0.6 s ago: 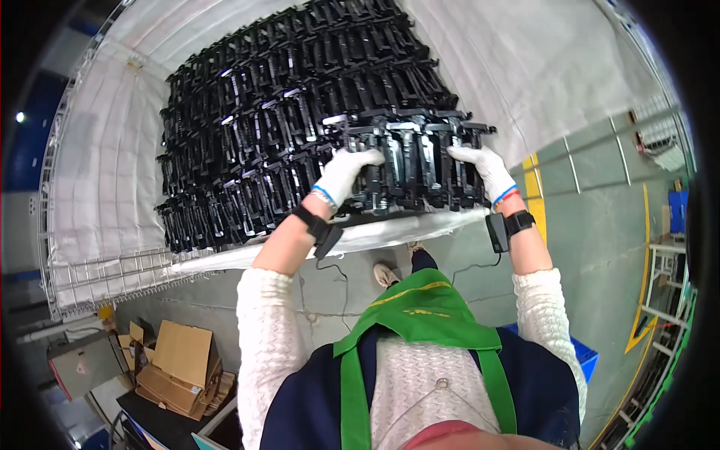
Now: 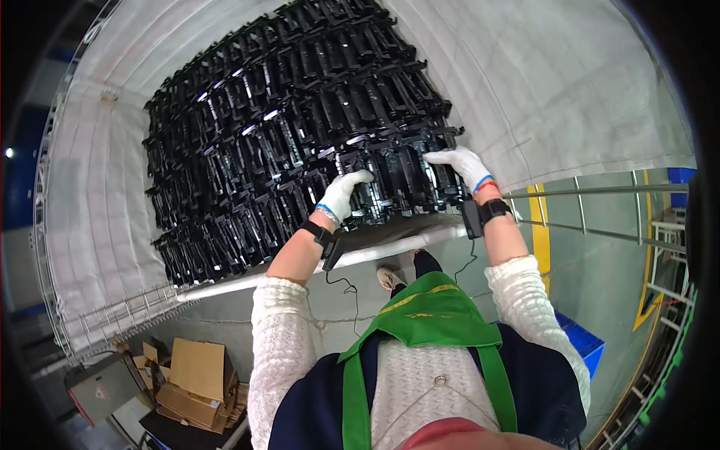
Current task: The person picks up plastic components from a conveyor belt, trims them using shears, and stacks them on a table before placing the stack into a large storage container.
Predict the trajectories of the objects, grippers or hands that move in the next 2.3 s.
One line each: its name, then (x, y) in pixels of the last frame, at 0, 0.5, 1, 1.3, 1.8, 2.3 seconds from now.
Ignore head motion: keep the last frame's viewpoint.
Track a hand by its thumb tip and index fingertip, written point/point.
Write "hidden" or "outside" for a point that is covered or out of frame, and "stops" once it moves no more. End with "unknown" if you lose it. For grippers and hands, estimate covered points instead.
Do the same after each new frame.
stack of black plastic components: (398, 174) (397, 174) (395, 172) (400, 176) (414, 170) (414, 170)
left hand: (369, 176)/(372, 176) (365, 177)/(369, 179) (365, 157)/(368, 161) (367, 159)/(361, 163) (379, 184)/(340, 160) (412, 143)/(398, 116)
right hand: (429, 153)/(427, 154) (420, 148)/(422, 150) (423, 142)/(440, 141) (428, 150)/(452, 132) (434, 214)/(441, 203) (424, 210)/(436, 216)

